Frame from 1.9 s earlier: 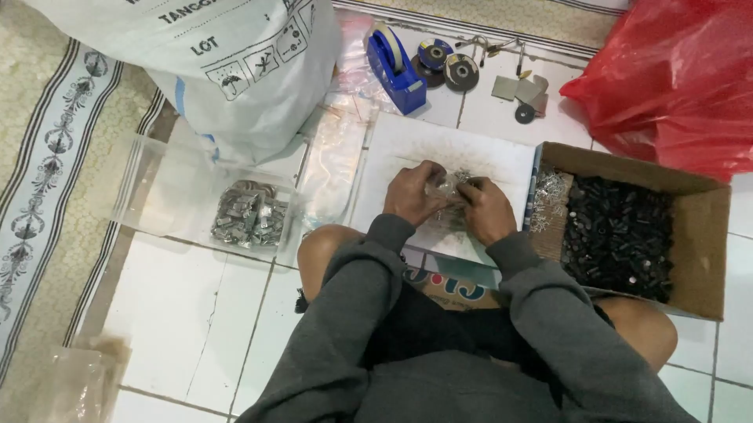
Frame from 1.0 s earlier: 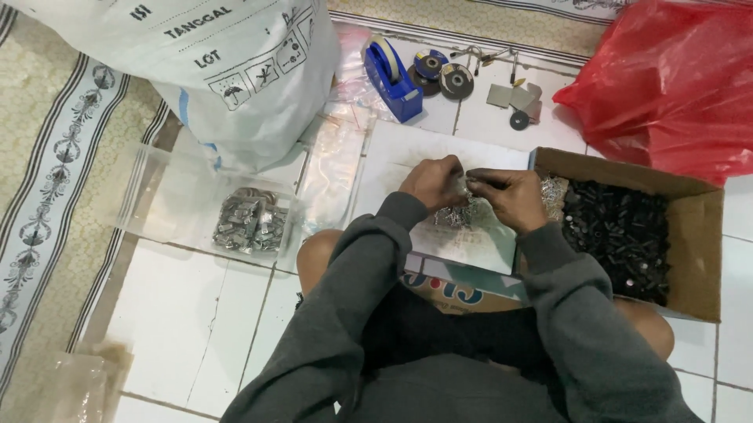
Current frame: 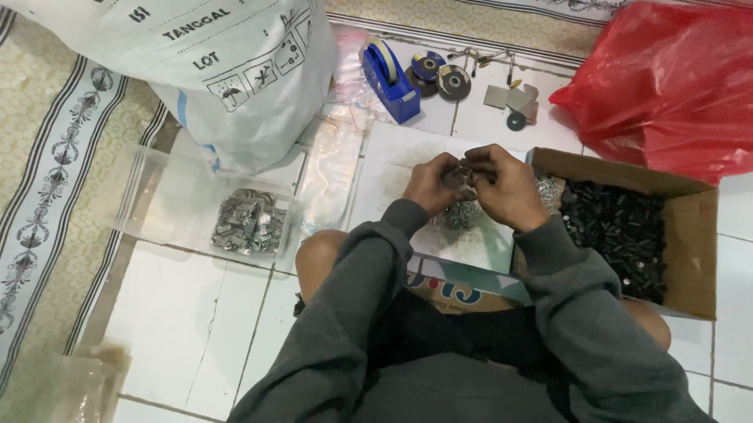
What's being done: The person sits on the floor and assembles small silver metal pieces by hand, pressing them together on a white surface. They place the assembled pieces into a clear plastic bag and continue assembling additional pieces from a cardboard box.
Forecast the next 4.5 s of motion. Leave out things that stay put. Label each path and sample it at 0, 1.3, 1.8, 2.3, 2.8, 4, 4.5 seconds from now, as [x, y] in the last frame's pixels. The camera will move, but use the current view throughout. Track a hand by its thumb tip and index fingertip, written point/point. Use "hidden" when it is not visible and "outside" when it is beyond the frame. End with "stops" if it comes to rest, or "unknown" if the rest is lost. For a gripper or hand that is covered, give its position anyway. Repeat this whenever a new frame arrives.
pile of small silver metal pins: [459, 209] [452, 204] [440, 197] [448, 204] [454, 204] [444, 208] [439, 195]
left hand: [468, 189]/[459, 169] [427, 160]/[418, 163] [414, 164]/[416, 170] [431, 187]/[432, 188] [443, 193]/[446, 190] [419, 167]/[415, 167] [411, 166]/[412, 170]
right hand: [478, 177]/[469, 153] [454, 170]/[459, 166] [447, 198]/[448, 171] [460, 201]/[454, 192] [462, 198]/[464, 188] [451, 175]/[453, 175] [446, 200]/[439, 187]

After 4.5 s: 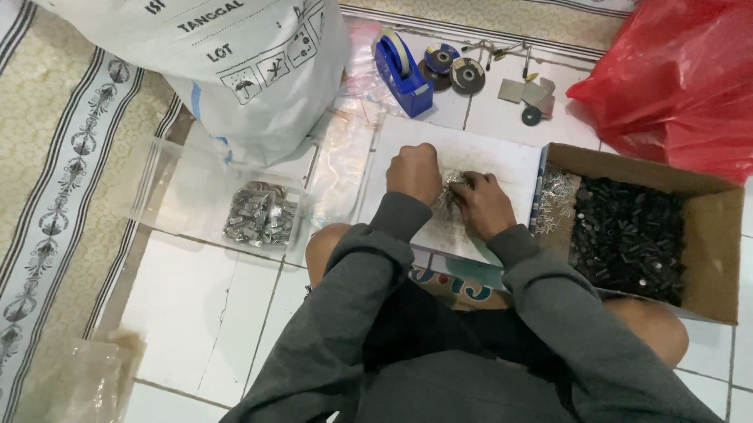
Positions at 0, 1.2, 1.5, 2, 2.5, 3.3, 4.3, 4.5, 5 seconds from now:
pile of small silver metal pins: [451, 195] [458, 210] [458, 210] [459, 212] [459, 200] [466, 203] [462, 205] [461, 206] [464, 211]
left hand: [423, 165]/[424, 169] [451, 188]/[449, 187] [453, 186]/[449, 185] [442, 177]/[432, 177] [423, 175]/[423, 176] [442, 181]/[444, 184] [448, 179]/[448, 180] stops
right hand: [457, 200]/[451, 187] [467, 198]/[462, 187] [469, 195]/[463, 186] [461, 182]/[462, 176] [465, 231]/[463, 177] [481, 195]/[487, 184] [468, 191]/[467, 183] [470, 193]/[465, 185] [467, 188]/[468, 175]

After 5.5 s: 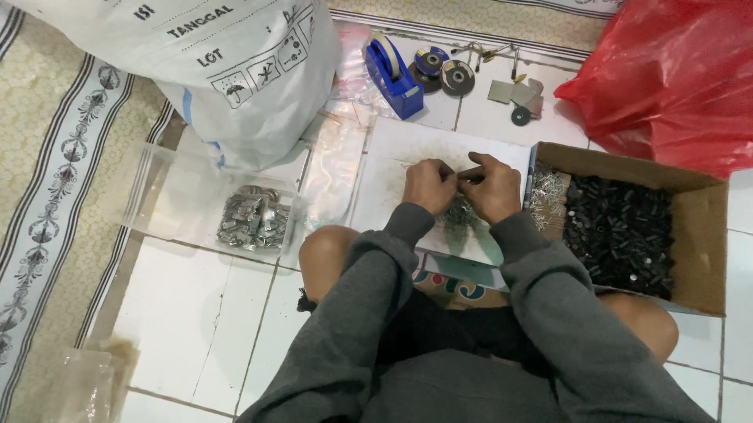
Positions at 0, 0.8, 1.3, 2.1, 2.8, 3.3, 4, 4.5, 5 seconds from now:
pile of small silver metal pins: [459, 210] [455, 200] [461, 190] [439, 200] [443, 206] [459, 203] [449, 203] [444, 207] [443, 209]
left hand: [450, 175]/[447, 175] [423, 157]/[419, 158] [406, 152]/[402, 153] [415, 166]/[411, 166] [423, 180]/[423, 180] [437, 182]/[437, 180] [438, 178]/[436, 178] [436, 175]/[431, 174] [412, 173]/[404, 173]
right hand: [465, 183]/[472, 154] [457, 160]/[453, 158] [410, 205]/[414, 184] [435, 194]/[431, 178] [447, 206]/[445, 199] [470, 180]/[477, 167] [459, 194]/[462, 157] [450, 182]/[459, 152] [437, 175]/[439, 174]

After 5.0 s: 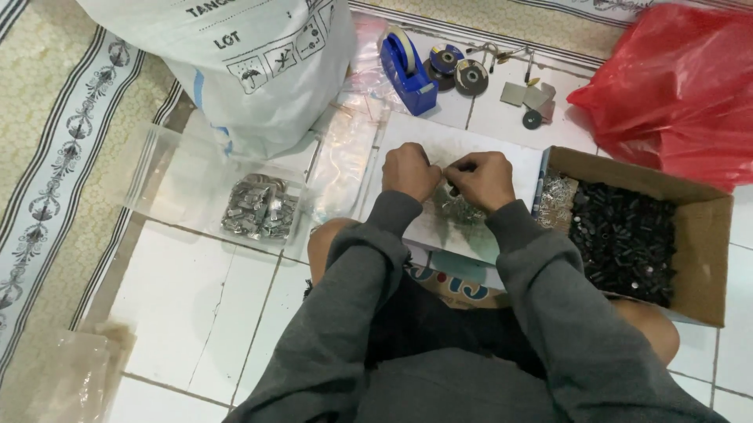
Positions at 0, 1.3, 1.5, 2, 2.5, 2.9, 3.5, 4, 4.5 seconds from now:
pile of small silver metal pins: [458, 206] [467, 201] [474, 201] [466, 204] [462, 207] [463, 198] [448, 200] [457, 202] [467, 202]
left hand: [429, 168]/[421, 167] [451, 180]/[448, 179] [458, 183]/[456, 183] [458, 177]/[452, 178] [446, 172]/[441, 172] [418, 165]/[414, 165] [425, 168]/[420, 169] [433, 170]/[430, 171] [439, 172]/[439, 174]
right hand: [453, 170]/[455, 170] [477, 194]/[479, 186] [489, 180]/[496, 172] [479, 189]/[478, 162] [467, 179]/[469, 173] [449, 221]/[477, 166] [444, 190]/[442, 183] [462, 205]/[457, 196] [481, 195]/[481, 184]

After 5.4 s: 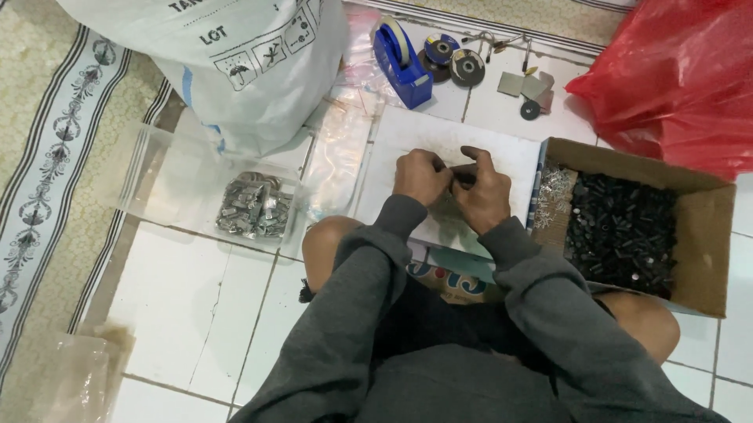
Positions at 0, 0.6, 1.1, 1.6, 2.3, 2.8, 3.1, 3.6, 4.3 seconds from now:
pile of small silver metal pins: [449, 202] [438, 190] [460, 203] [456, 202] [463, 195] [454, 197] [454, 200] [453, 201] [446, 198]
left hand: [443, 170]/[440, 169] [420, 157]/[417, 159] [422, 157]/[419, 161] [439, 167]/[433, 169] [445, 170]/[443, 172] [448, 166]/[441, 167] [446, 166]/[439, 168] [431, 162]/[418, 163] [418, 165]/[414, 168]
right hand: [456, 178]/[467, 148] [434, 213]/[433, 188] [461, 225]/[456, 181] [467, 206]/[463, 196] [465, 167]/[472, 159] [465, 178]/[466, 153] [465, 179]/[475, 151] [454, 166]/[457, 162] [445, 198]/[449, 167]

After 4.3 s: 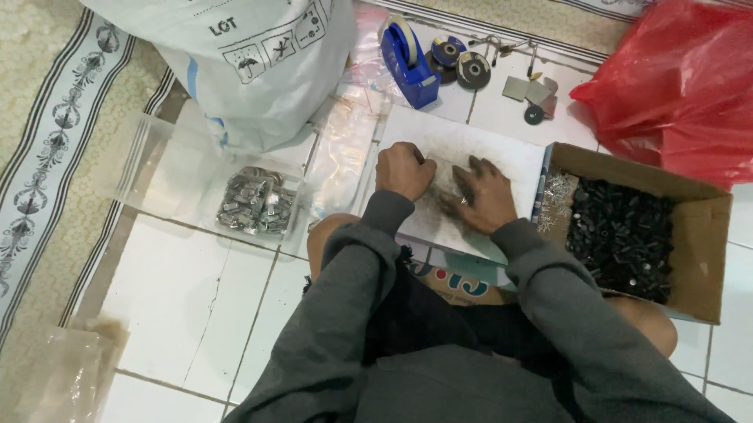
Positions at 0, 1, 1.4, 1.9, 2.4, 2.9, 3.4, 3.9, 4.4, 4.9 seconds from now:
pile of small silver metal pins: [449, 197] [463, 197] [457, 200] [471, 198] [465, 200] [456, 198] [470, 205] [470, 205] [461, 202] [473, 202]
left hand: [423, 163]/[418, 167] [429, 164]/[426, 167] [441, 165]/[440, 166] [452, 174]/[453, 173] [455, 171]/[451, 169] [436, 166]/[431, 164] [446, 171]/[429, 174] [447, 165]/[437, 162] [436, 162]/[428, 164] [434, 163]/[430, 170]
right hand: [448, 198]/[453, 167] [459, 205]/[451, 189] [461, 203]/[461, 193] [484, 178]/[489, 168] [473, 181]/[484, 145] [460, 171]/[462, 164] [463, 172]/[466, 166] [466, 174]/[471, 158] [448, 217]/[457, 181] [476, 221]/[480, 193]

